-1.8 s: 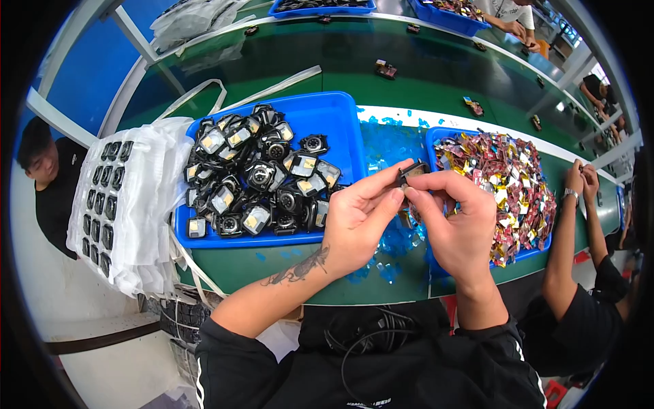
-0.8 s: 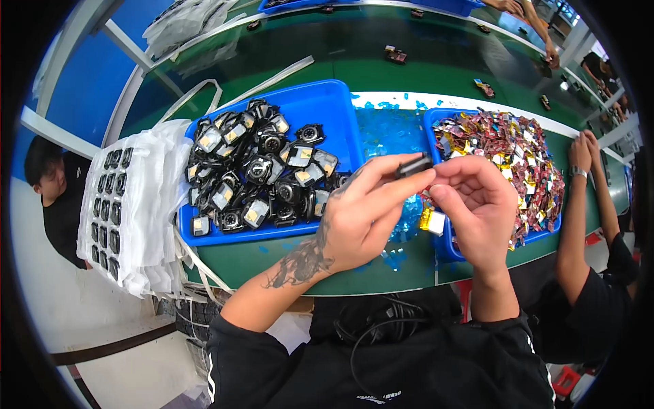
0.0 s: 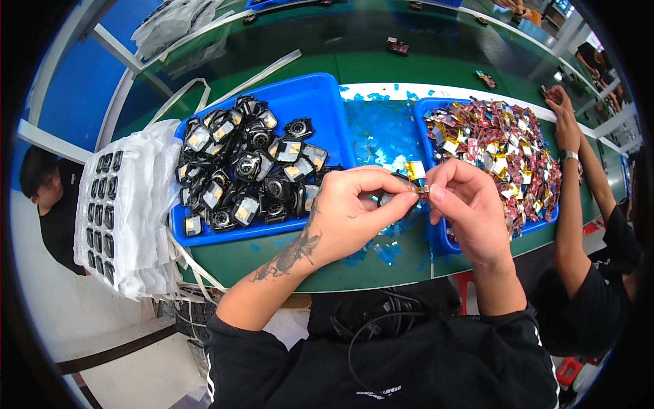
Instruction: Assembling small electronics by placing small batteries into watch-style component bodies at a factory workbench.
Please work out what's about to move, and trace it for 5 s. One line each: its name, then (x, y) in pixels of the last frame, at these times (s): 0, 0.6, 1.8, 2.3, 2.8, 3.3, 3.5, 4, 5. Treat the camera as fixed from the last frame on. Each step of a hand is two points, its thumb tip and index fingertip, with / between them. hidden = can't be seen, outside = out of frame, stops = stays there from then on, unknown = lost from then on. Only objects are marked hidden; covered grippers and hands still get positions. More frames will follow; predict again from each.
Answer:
black watch body: (401, 180) (406, 170) (361, 97) (381, 67) (411, 59) stops
red circuit board with battery: (418, 181) (423, 174) (370, 86) (378, 62) (410, 54) stops
black watch body: hidden hidden hidden hidden (372, 138) (365, 165) (363, 168) (389, 182) (381, 181)
red circuit board with battery: hidden hidden hidden hidden hidden hidden (518, 129) (424, 193) (414, 186)
left hand: (406, 202)/(407, 195) (405, 194)/(404, 146) (345, 133)/(337, 89) (312, 138)/(308, 116) (369, 165)/(351, 110) (377, 167)/(366, 157) (371, 161)/(364, 154) (418, 208)/(416, 186) (408, 194)/(410, 184)
right hand: (428, 194)/(430, 190) (417, 185)/(443, 168) (382, 100)/(381, 86) (391, 66)/(396, 62) (381, 135)/(378, 131) (502, 130)/(498, 114) (517, 130)/(524, 127) (435, 193)/(420, 177) (425, 176)/(427, 173)

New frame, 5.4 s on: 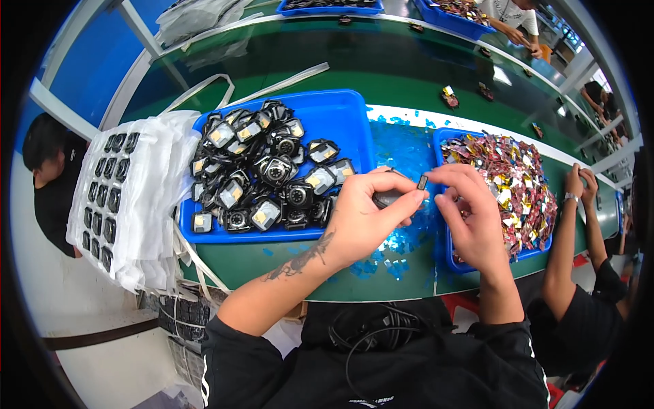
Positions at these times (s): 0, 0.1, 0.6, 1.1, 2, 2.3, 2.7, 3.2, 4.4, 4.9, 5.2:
black watch body: (387, 194) (397, 199) (408, 179) (431, 183) (435, 187) (438, 192) (434, 184) (432, 193) (437, 207) (434, 206) (427, 203)
red circuit board with battery: (421, 189) (428, 228) (421, 207) (429, 209) (431, 226) (433, 232) (433, 213) (438, 228) (448, 219) (444, 219) (437, 220)
left hand: (420, 198)/(422, 200) (426, 207)/(428, 213) (403, 180)/(415, 164) (416, 194)/(427, 172) (420, 208)/(430, 172) (420, 210)/(430, 176) (408, 188)/(418, 149) (413, 222)/(434, 201) (423, 226)/(436, 192) (422, 222)/(439, 185) (422, 218)/(428, 168)
right hand: (447, 194)/(440, 177) (439, 199)/(431, 180) (427, 212)/(426, 196) (432, 200)/(436, 195) (433, 200)/(441, 202) (434, 204)/(444, 208) (439, 220)/(442, 206) (444, 231)/(440, 218) (435, 223)/(454, 201) (437, 219)/(455, 191) (431, 216)/(447, 179)

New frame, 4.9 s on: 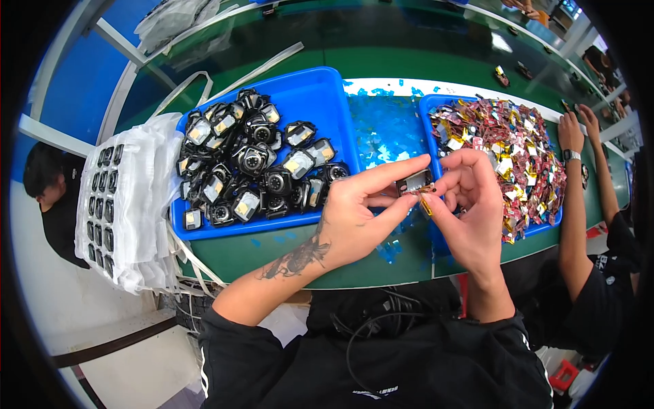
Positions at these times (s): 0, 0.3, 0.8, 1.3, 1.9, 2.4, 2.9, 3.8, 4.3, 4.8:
black watch body: (414, 183) (407, 179) (386, 62) (399, 51) stops
red circuit board with battery: (425, 197) (416, 199) (377, 57) (396, 41) stops
black watch body: hidden hidden hidden (338, 124) (365, 156) (384, 189) (376, 188) (375, 192) (372, 187) (403, 153)
red circuit board with battery: hidden hidden hidden hidden (517, 126) (424, 203) (417, 191) (409, 186) (413, 197) (392, 199)
left hand: (408, 200)/(423, 158) (406, 196)/(408, 139) (318, 141)/(311, 123) (349, 142)/(349, 110) (371, 148)/(377, 147) (420, 205)/(414, 194) (414, 196)/(407, 188) (407, 197)/(405, 190) (410, 189)/(408, 196) (383, 155)/(404, 139)
right hand: (426, 196)/(444, 164) (417, 193)/(432, 150) (392, 67)/(393, 51) (354, 110)/(350, 122) (508, 139)/(506, 126) (435, 206)/(431, 186) (425, 185)/(422, 170) (417, 179)/(421, 174) (418, 181)/(409, 157) (408, 184)/(407, 171)

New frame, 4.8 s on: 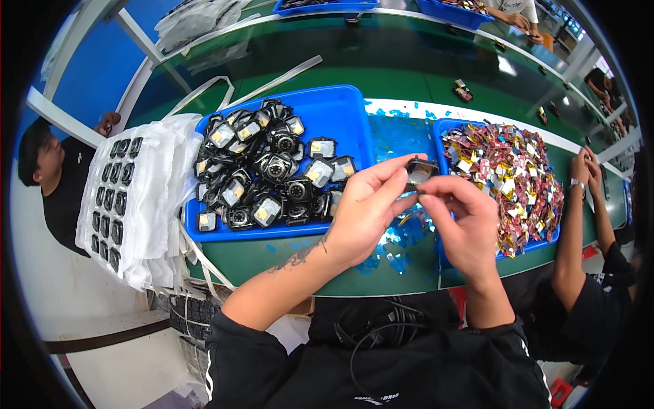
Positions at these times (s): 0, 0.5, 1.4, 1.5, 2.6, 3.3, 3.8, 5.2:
black watch body: (421, 172) (430, 176) (427, 180) (423, 175) (427, 192) (417, 192) (416, 203) (449, 90)
red circuit board with battery: (409, 213) (426, 203) (430, 213) (430, 210) (428, 213) (410, 208) (405, 211) (444, 91)
left hand: (404, 172)/(422, 159) (418, 191)/(422, 160) (419, 191)/(427, 162) (416, 185)/(421, 155) (430, 216)/(439, 179) (424, 211)/(417, 173) (422, 213)/(420, 177) (345, 210)/(361, 189)
right hand: (424, 200)/(424, 188) (437, 189)/(440, 182) (434, 195)/(456, 190) (437, 199)/(457, 189) (445, 211)/(462, 188) (435, 203)/(460, 168) (439, 216)/(458, 175) (430, 37)/(427, 50)

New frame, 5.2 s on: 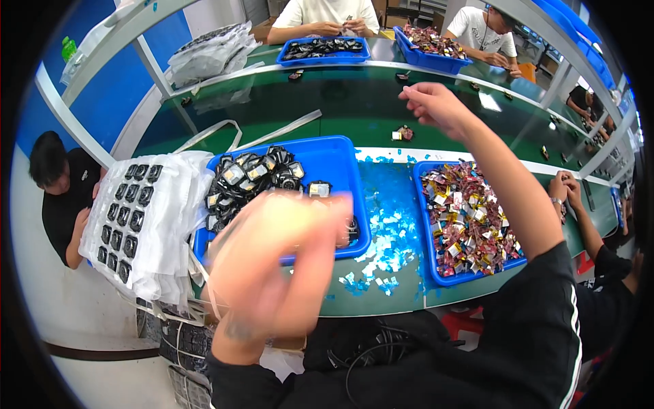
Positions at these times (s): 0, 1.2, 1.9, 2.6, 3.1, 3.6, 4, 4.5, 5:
black watch body: hidden hidden (354, 179) (356, 193) (358, 194) (393, 230) (385, 211) (392, 217) (383, 210)
red circuit board with battery: hidden hidden hidden (508, 200) (498, 177) (422, 245) (407, 247) (416, 242) (407, 236)
left hand: (334, 225)/(344, 208) (296, 187)/(290, 166) (357, 179)/(359, 175) (358, 193)/(358, 183) (369, 214)/(384, 202) (403, 246)/(419, 231) (406, 240)/(405, 233) (409, 247)/(409, 240) (405, 231)/(405, 231)
right hand: (404, 88)/(402, 100) (521, 185)/(521, 183) (519, 198)/(518, 189) (509, 204)/(511, 194) (504, 191)/(503, 180) (416, 223)/(414, 225) (429, 218)/(428, 202) (417, 225)/(420, 222) (429, 221)/(422, 204)

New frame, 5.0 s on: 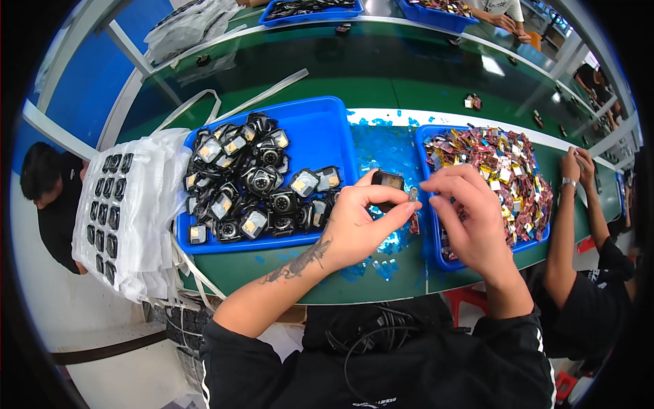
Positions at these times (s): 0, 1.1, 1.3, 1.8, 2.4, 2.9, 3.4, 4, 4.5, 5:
black watch body: (387, 184) (414, 184) (413, 185) (416, 192) (416, 184) (402, 185) (411, 198) (409, 204) (408, 215) (416, 199)
red circuit board with battery: (414, 215) (413, 210) (412, 212) (416, 218) (411, 213) (400, 208) (419, 230) (427, 229) (422, 212) (457, 218)
left hand: (412, 209)/(412, 209) (408, 209)/(417, 172) (409, 209)/(417, 169) (407, 211)/(420, 172) (401, 186)/(419, 157) (383, 192)/(393, 190) (401, 217)/(415, 202) (409, 222)/(418, 210) (413, 229)/(416, 219) (411, 218)/(419, 196)
right hand: (440, 200)/(433, 179) (418, 199)/(422, 190) (417, 199)/(422, 193) (417, 203)/(431, 202) (413, 222)/(435, 187) (410, 208)/(420, 202) (448, 227)/(458, 206) (435, 221)/(438, 217) (432, 223)/(446, 207) (451, 225)/(476, 217)

